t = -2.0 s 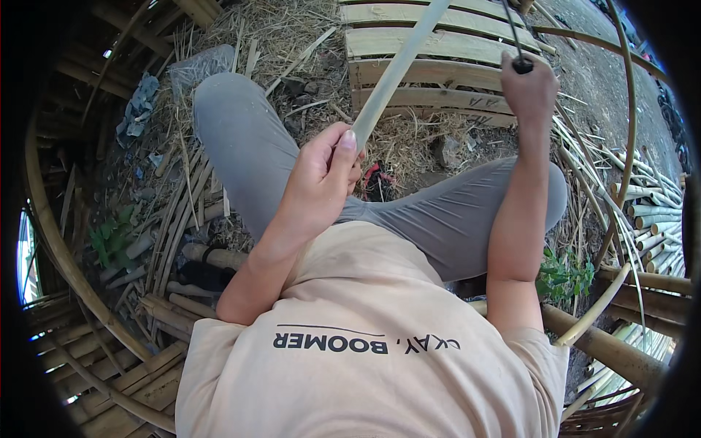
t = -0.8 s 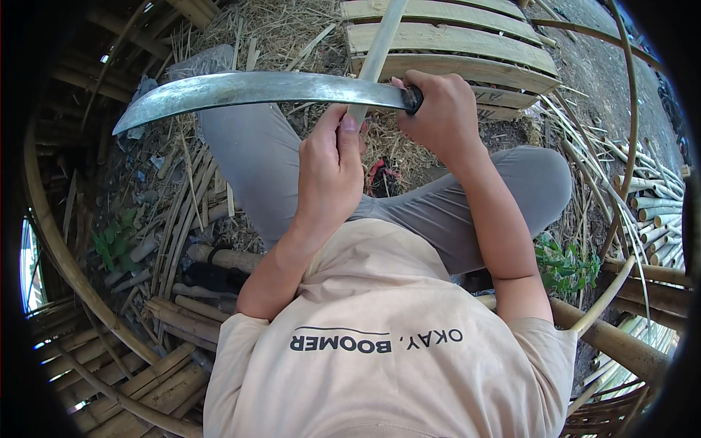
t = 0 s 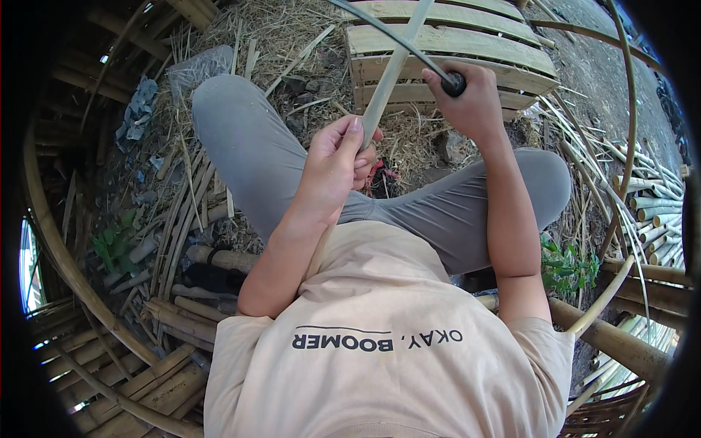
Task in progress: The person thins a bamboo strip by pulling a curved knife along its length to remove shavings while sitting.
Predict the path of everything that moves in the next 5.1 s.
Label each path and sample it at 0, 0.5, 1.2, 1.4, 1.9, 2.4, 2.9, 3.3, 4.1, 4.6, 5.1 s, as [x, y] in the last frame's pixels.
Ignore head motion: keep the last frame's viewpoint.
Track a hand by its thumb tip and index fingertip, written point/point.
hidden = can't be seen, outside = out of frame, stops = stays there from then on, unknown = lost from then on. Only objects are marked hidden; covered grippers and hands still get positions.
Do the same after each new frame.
curved knife with black handle: [367, 19] [278, 87] [475, 13] [362, 18] [275, 85] [367, 21] [278, 91] [273, 96] [455, 19] [280, 93] [308, 32]
long thin bamboo strip: [370, 118] [356, 119] [338, 121] [348, 117] [350, 115] [366, 120] [351, 128] [353, 128] [363, 131] [351, 128] [349, 126]
left hand: [360, 120]/[378, 135] [347, 114]/[366, 134] [330, 118]/[349, 136] [339, 113]/[356, 132] [347, 118]/[357, 132] [357, 121]/[375, 135] [345, 123]/[359, 132] [345, 119]/[363, 133] [355, 131]/[368, 142] [345, 119]/[362, 130] [341, 121]/[360, 133]
right hand: [430, 75]/[439, 79] [400, 95]/[407, 93] [474, 50]/[481, 57] [427, 78]/[437, 79] [397, 98]/[403, 90] [428, 77]/[437, 77] [394, 112]/[402, 105] [391, 105]/[398, 98] [450, 48]/[460, 60] [393, 114]/[394, 102] [417, 75]/[420, 66]

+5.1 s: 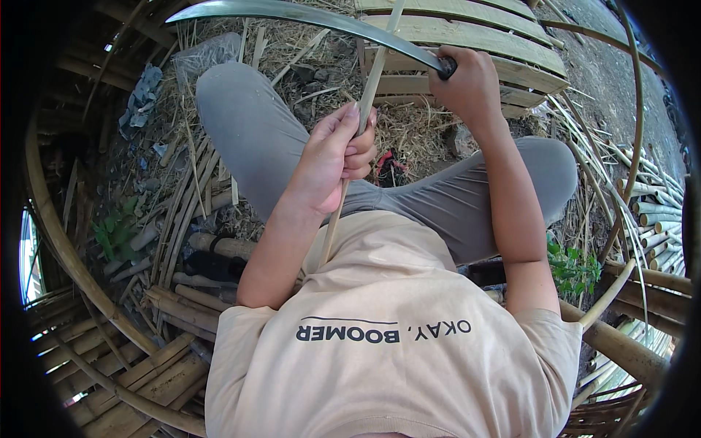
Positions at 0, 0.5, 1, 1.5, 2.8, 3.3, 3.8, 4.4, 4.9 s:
curved knife with black handle: [323, 19] [487, 8] [314, 21] [308, 42] [301, 85] [440, 8] [311, 64] [298, 82] [441, 9]
left hand: [356, 107]/[375, 120] [352, 120]/[369, 136] [371, 108]/[383, 122] [363, 107]/[379, 121] [368, 120]/[377, 130] [359, 123]/[369, 130] [366, 117]/[373, 119] [370, 128]/[371, 122] [372, 131]/[377, 125]
right hand: [432, 66]/[435, 57] [486, 31]/[492, 37] [420, 77]/[430, 78] [423, 69]/[431, 66] [406, 102]/[408, 88] [472, 48]/[480, 46] [417, 92]/[421, 80] [411, 94]/[413, 86] [475, 52]/[481, 48]

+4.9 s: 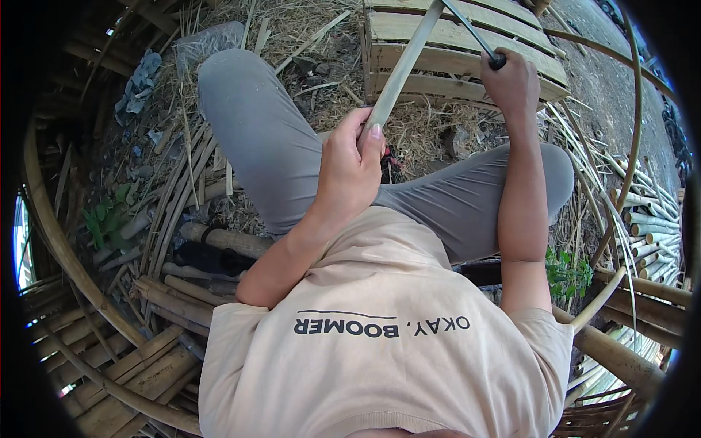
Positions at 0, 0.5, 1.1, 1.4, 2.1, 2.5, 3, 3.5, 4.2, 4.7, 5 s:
curved knife with black handle: [455, 12] [306, 87] [298, 72] [444, 9] [312, 86] [420, 13] [316, 71] [309, 70] [295, 80] [292, 74] [459, 16]
long thin bamboo strip: [377, 119] [375, 116] [372, 111] [381, 127] [371, 123] [386, 129] [354, 125] [366, 124] [372, 112] [373, 110] [385, 115]
left hand: [379, 127]/[384, 121] [378, 123]/[382, 111] [373, 120]/[375, 103] [382, 132]/[387, 118] [376, 124]/[379, 117] [389, 132]/[394, 122] [349, 104]/[368, 100] [367, 110]/[381, 116] [373, 108]/[388, 117] [374, 102]/[390, 113] [385, 116]/[399, 125]
right hand: [484, 57]/[490, 54] [417, 109]/[415, 95] [415, 87]/[420, 81] [473, 52]/[479, 49] [414, 112]/[413, 97] [465, 63]/[472, 61] [417, 93]/[431, 88] [404, 103]/[422, 99] [411, 89]/[422, 87] [411, 81]/[425, 76] [471, 48]/[478, 52]

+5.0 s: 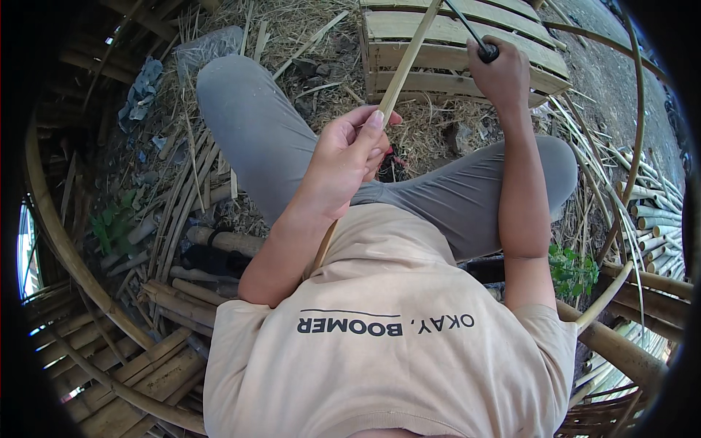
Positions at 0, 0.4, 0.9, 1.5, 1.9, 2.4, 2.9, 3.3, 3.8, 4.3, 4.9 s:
curved knife with black handle: [456, 11] [308, 53] [297, 73] [308, 63] [448, 2] [319, 49] [352, 4] [505, 4] [451, 6] [482, 9] [491, 13]
long thin bamboo strip: [383, 114] [379, 112] [370, 111] [369, 113] [374, 114] [380, 116] [376, 122] [345, 104] [380, 124] [383, 148] [390, 146]
left hand: [384, 115]/[399, 123] [380, 111]/[393, 118] [371, 113]/[387, 118] [370, 112]/[387, 119] unknown
right hand: [470, 43]/[477, 46] [423, 84]/[429, 77] [412, 73]/[424, 73] [422, 70]/[432, 62] [472, 41]/[476, 38] [437, 76]/[441, 70] [457, 60]/[457, 52] [506, 40]/[514, 51] [428, 57]/[418, 63] [451, 45]/[442, 62] [457, 44]/[449, 59]

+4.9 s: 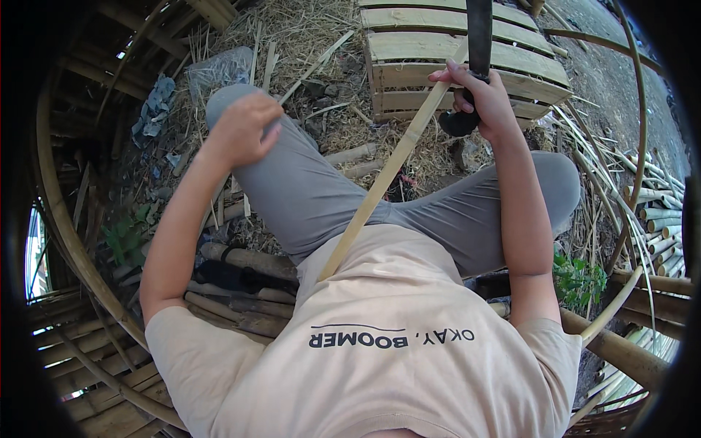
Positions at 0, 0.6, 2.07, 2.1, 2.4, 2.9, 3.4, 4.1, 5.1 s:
curved knife with black handle: [480, 27] [463, 33] [447, 38] [449, 38] [444, 34] [441, 28] [393, 16] [302, 64] [330, 83]
long thin bamboo strip: [391, 168] [384, 173] [382, 163] [383, 164] [383, 166] [388, 156] [371, 153] [313, 129] [337, 149]
left hand: [280, 130]/[281, 111] [218, 89]/[232, 88] [335, 142]/[330, 141] [339, 153]/[335, 154] [379, 144]/[375, 123] [388, 155]/[407, 163] [365, 148]/[381, 163] [320, 141]/[331, 143] [329, 137]/[351, 143]
right hand: [449, 62]/[443, 78] [435, 68]/[431, 84] [425, 71]/[423, 86] [425, 71]/[423, 86] [424, 72]/[421, 88] [426, 74]/[426, 90] [397, 76]/[404, 89] [374, 92]/[401, 85] [385, 139]/[408, 143]

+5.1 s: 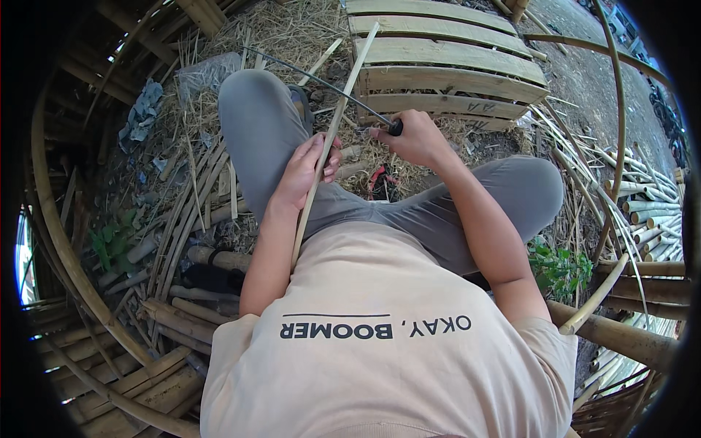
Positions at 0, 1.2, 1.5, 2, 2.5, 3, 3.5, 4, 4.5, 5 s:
curved knife with black handle: [323, 83] [335, 97] [331, 76] [310, 97] [306, 103] [336, 74] [335, 73] [413, 44] [309, 108] [316, 94]
long thin bamboo strip: [328, 145] [343, 151] [343, 144] [344, 142] [356, 141] [369, 147] [369, 143] [356, 146] [365, 144] [363, 141]
left hand: [321, 134]/[342, 140] [340, 139]/[356, 147] [344, 127]/[360, 133] [345, 128]/[361, 134] [353, 134]/[370, 145] [367, 147]/[379, 157] [366, 146]/[375, 159] [356, 141]/[366, 153] [362, 138]/[375, 154] [359, 139]/[372, 156]
right hand: [374, 136]/[395, 140] [367, 160]/[382, 167] [375, 147]/[388, 150] [373, 147]/[389, 144] [382, 144]/[399, 144] [413, 126]/[424, 122] [413, 112]/[427, 110] [432, 98]/[449, 112] [393, 141]/[404, 137] [406, 125]/[415, 124]

